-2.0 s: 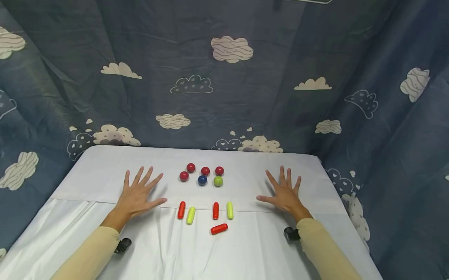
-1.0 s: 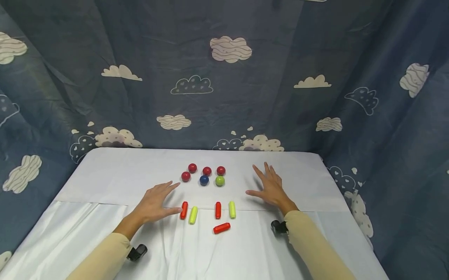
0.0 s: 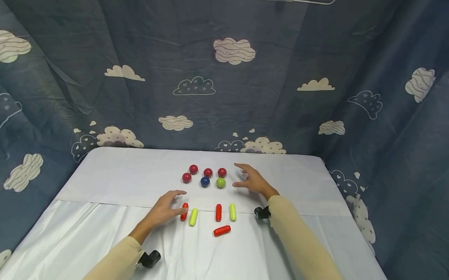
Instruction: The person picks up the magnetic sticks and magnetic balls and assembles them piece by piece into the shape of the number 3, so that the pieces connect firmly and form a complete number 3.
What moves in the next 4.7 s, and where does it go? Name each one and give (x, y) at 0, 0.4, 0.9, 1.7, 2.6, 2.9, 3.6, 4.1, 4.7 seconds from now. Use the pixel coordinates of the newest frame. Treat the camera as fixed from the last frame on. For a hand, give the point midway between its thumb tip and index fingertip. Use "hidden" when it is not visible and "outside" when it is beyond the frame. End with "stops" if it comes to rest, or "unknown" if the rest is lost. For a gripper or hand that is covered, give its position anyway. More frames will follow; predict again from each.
red magnetic stick: (184, 212) (184, 212) (184, 212) (184, 211) (182, 208) (182, 208) (183, 208) (193, 217) (201, 227)
left hand: (194, 200) (194, 201) (194, 203) (194, 207) (193, 206) (193, 207) (195, 208) (205, 216) (213, 229)
right hand: (239, 174) (234, 173) (231, 173) stops

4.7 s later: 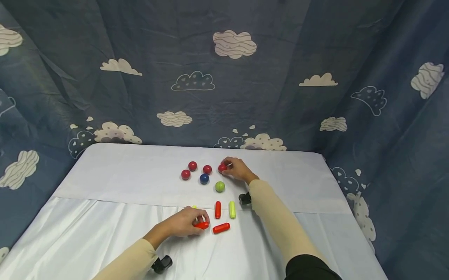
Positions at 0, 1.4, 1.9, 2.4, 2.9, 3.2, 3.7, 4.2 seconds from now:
red magnetic stick: (201, 226) (216, 232) stops
red magnetic ball: (222, 169) (223, 169) (224, 169) (229, 169) (234, 174) (238, 181) (236, 198) (232, 213)
left hand: (212, 227) (227, 235) (223, 233) stops
right hand: (228, 168) (229, 168) (230, 168) (234, 168) (239, 173) (242, 180) (240, 196) (237, 212)

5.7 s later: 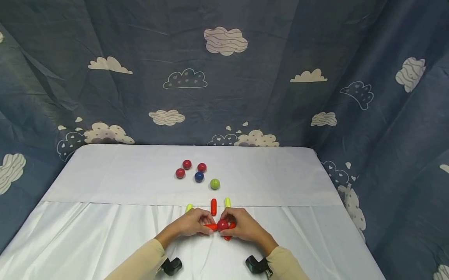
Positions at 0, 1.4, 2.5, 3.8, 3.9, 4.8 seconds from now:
red magnetic ball: (180, 173) (180, 173) (181, 174) (179, 175) (179, 175) (182, 182)
left hand: (221, 227) (213, 214) (189, 170) (189, 174) (188, 175) (191, 183)

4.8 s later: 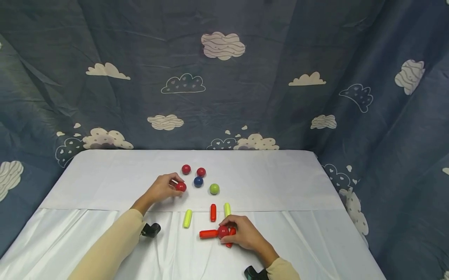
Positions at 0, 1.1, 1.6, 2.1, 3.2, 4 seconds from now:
red magnetic ball: (181, 187) (185, 214) (187, 223) (191, 230) (195, 232) hidden
left hand: (190, 188) (195, 215) (197, 225) (200, 231) (209, 232) (217, 231)

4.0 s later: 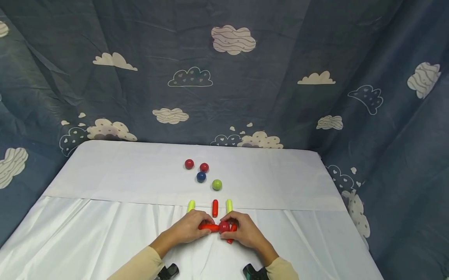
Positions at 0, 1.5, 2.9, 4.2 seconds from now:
red magnetic stick: (232, 233) (234, 234) (242, 230) (224, 206)
right hand: (227, 228) (232, 228) (245, 226) (228, 199)

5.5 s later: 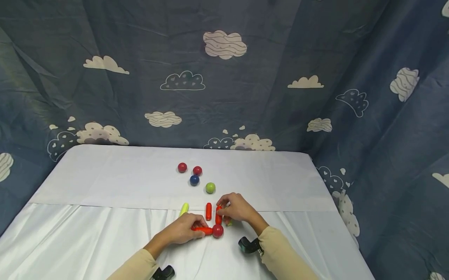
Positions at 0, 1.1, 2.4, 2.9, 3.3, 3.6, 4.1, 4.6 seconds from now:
green magnetic ball: (210, 187) (210, 187) (212, 187) (214, 188) (217, 189) (220, 189) (221, 194) (221, 199)
right hand: (223, 209) (219, 187) (216, 188) (218, 187) (221, 187) (222, 187) (224, 192) (223, 197)

